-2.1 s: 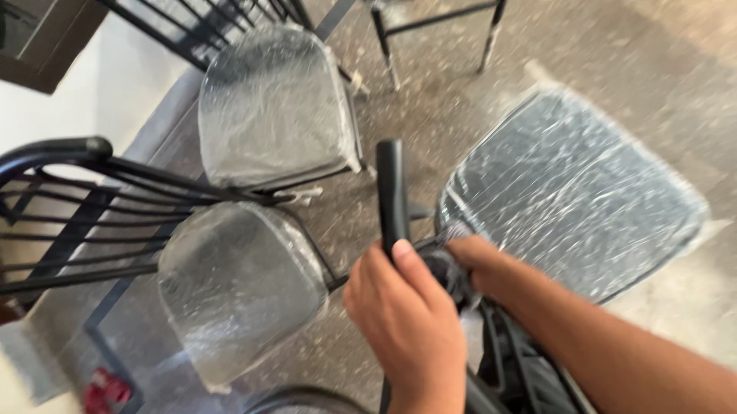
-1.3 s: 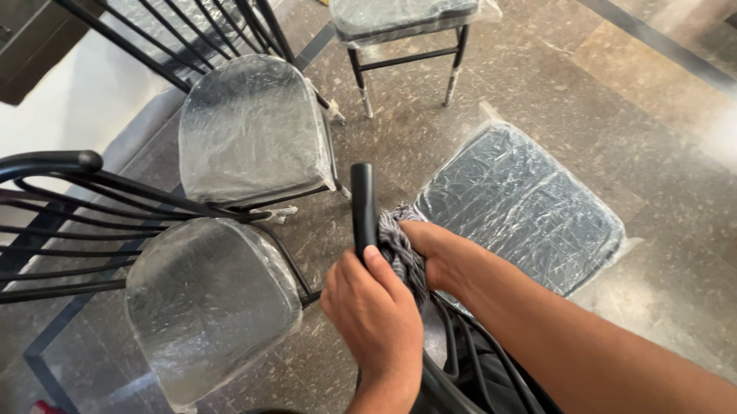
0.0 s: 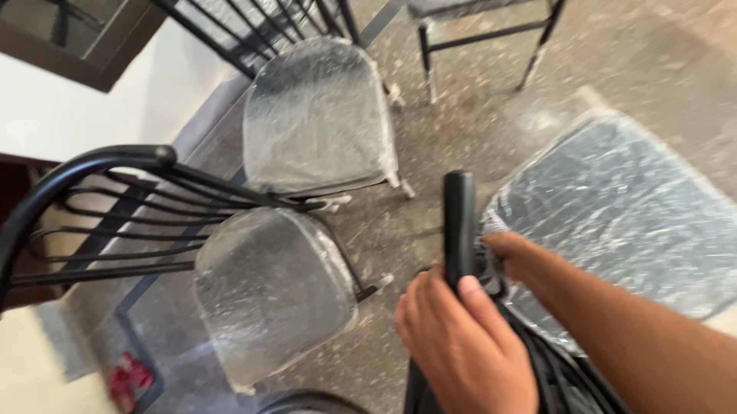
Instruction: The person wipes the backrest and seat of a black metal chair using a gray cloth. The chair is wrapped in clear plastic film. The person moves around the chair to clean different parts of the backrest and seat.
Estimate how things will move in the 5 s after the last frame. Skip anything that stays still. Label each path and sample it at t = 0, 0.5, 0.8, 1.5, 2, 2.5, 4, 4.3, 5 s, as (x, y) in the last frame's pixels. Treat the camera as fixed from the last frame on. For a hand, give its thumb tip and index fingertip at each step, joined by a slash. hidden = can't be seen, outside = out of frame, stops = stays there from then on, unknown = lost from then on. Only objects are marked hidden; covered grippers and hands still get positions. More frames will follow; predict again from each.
gray striped cloth: (491, 255) (487, 290) (482, 271) (496, 265) (467, 258) (507, 242) (437, 208) (450, 213) (446, 220)
black metal chair with plastic-wrapped seat: (610, 219) (652, 274) (635, 253) (618, 227) (608, 280) (603, 294) (516, 181) (499, 187) (509, 170)
left hand: (467, 278)/(446, 264) (474, 302)/(442, 274) (470, 308)/(436, 279) (469, 288)/(438, 264) (449, 286)/(431, 269) (435, 241)/(399, 210) (439, 209)/(398, 196) (426, 212)/(385, 192) (426, 194)/(384, 183)
right hand: (468, 246)/(464, 252) (459, 275)/(454, 288) (464, 249)/(458, 257) (469, 253)/(468, 260) (442, 255)/(438, 262) (509, 212)/(495, 219) (436, 220)/(443, 229) (469, 210)/(478, 215) (444, 240)/(447, 236)

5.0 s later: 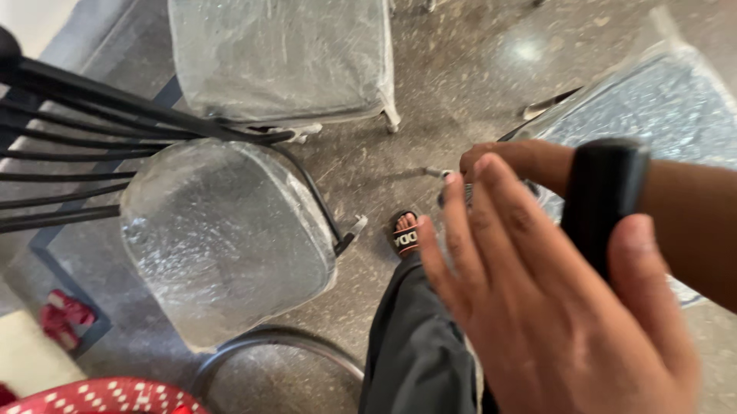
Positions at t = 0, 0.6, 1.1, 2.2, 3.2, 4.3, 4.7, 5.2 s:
gray striped cloth: (463, 193) (503, 202) outside outside (577, 297) outside (586, 245) (621, 239)
black metal chair with plastic-wrapped seat: (656, 149) (701, 219) outside outside outside outside outside outside
left hand: (622, 212)/(485, 169) (612, 255)/(496, 175) (578, 194)/(484, 132) (700, 180)/(613, 87) outside/(638, 109) outside/(668, 82) outside/(681, 110) (709, 189)/(693, 92)
right hand: (464, 220)/(459, 211) (480, 193)/(465, 185) outside outside (636, 208)/(694, 141) outside (616, 224)/(646, 167) outside

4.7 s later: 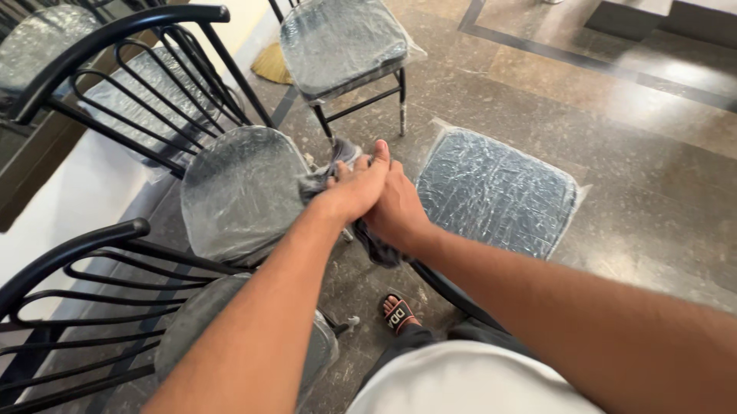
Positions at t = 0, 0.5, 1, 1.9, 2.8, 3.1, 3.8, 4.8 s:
gray striped cloth: (359, 213) (365, 203) (363, 214) (440, 200) (401, 161) (432, 173) (656, 288) outside
black metal chair with plastic-wrapped seat: (495, 201) (495, 201) (490, 191) (563, 227) (479, 217) (522, 232) outside outside
left hand: (385, 143)/(366, 150) (359, 170)/(340, 147) (381, 174)/(368, 165) (470, 165)/(458, 149) (438, 146)/(440, 133) (469, 157)/(463, 153) (657, 212)/(659, 208) outside
right hand: (362, 198)/(355, 174) (497, 226)/(511, 186) (634, 229)/(627, 253) (713, 366)/(720, 389) (521, 386)/(513, 400) (567, 405)/outside outside outside

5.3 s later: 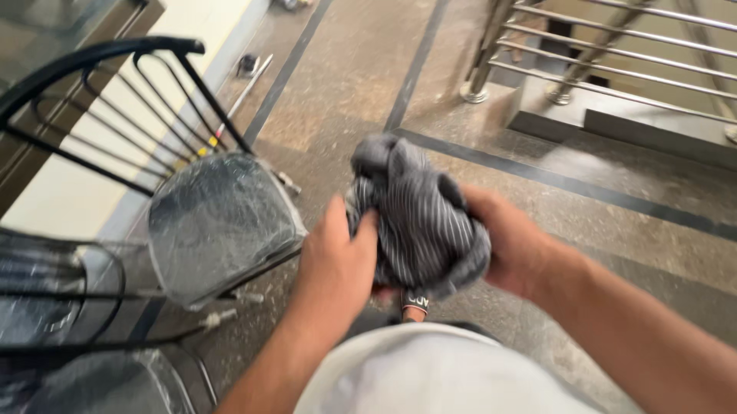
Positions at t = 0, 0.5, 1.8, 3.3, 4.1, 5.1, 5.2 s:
gray striped cloth: (417, 219) (312, 71) (256, 52) (199, 48) (134, 72) (230, 43) (231, 42)
black metal chair with plastic-wrapped seat: (225, 224) (225, 224) (276, 202) (246, 182) (245, 176) (238, 171) (238, 172)
left hand: (378, 201)/(361, 208) (272, 61)/(299, 64) (65, 163)/(70, 161) (47, 129)/(78, 150) (25, 124)/(66, 152) (39, 126)/(88, 150) (39, 125)/(87, 148)
right hand: (441, 187)/(407, 198) (313, 60)/(298, 39) (251, 49)/(232, 19) (185, 46)/(187, 28) (136, 77)/(130, 60) (166, 69)/(167, 42) (178, 63)/(153, 28)

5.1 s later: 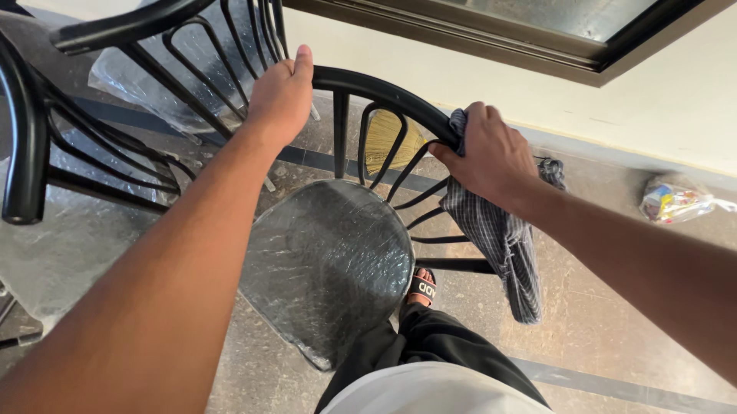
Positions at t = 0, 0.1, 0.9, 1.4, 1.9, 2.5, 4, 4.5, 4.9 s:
gray striped cloth: (495, 224) (494, 232) (446, 130) (348, 86) (440, 194) (391, 253) (378, 220) (260, 286) (353, 198)
black metal chair with plastic-wrapped seat: (328, 267) (326, 268) (329, 272) (329, 271) (334, 264) (323, 258) (323, 272) (343, 254) (334, 257)
left hand: (303, 49)/(302, 98) (304, 49)/(306, 96) (298, 45)/(305, 94) (306, 55)/(305, 94) (291, 215)/(260, 195) (337, 369)/(300, 339) (321, 339)/(315, 334) (345, 340)/(303, 341) (343, 338)/(303, 340)
right hand: (432, 154)/(474, 138) (442, 170)/(485, 123) (433, 158)/(469, 93) (359, 133)/(349, 47) (452, 235)/(431, 176) (393, 268)/(392, 224) (382, 219)/(375, 198) (276, 299)/(246, 284) (342, 193)/(338, 176)

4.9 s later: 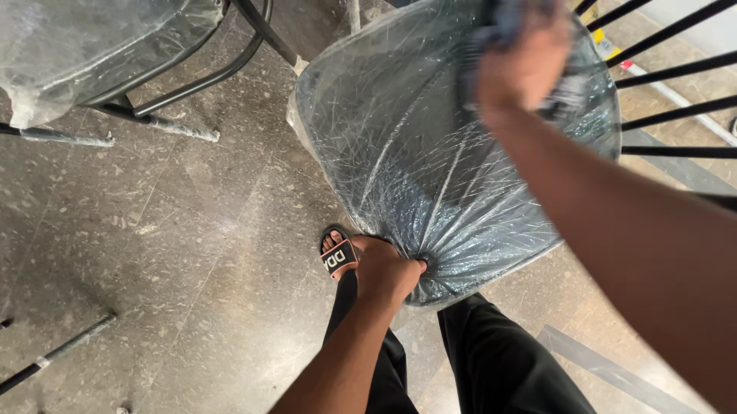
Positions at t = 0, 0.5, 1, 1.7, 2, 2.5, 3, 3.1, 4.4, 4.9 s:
gray striped cloth: (512, 63) (371, 117) (567, 199) (367, 174) (470, 290) (469, 310) (495, 323) (500, 335) (406, 374) (389, 309)
black metal chair with plastic-wrapped seat: (455, 144) (458, 144) (459, 144) (458, 150) (458, 150) (460, 160) (458, 177) (454, 183) (444, 223) (488, 236)
left hand: (423, 260)/(363, 245) (425, 263)/(364, 250) (428, 263)/(372, 246) (399, 310)/(371, 262) (314, 242)/(289, 212) (362, 116)/(334, 86) (346, 166)/(313, 141) (336, 193)/(303, 168) outside outside
right hand: (497, 51)/(507, 16) (401, 151)/(362, 120) (552, 222)/(591, 175) (371, 231)/(334, 212) (479, 339)/(443, 321) (488, 266)/(476, 277) (502, 273)/(498, 280) (500, 284)/(501, 289) (471, 365)/(442, 343) (496, 333)/(476, 286)

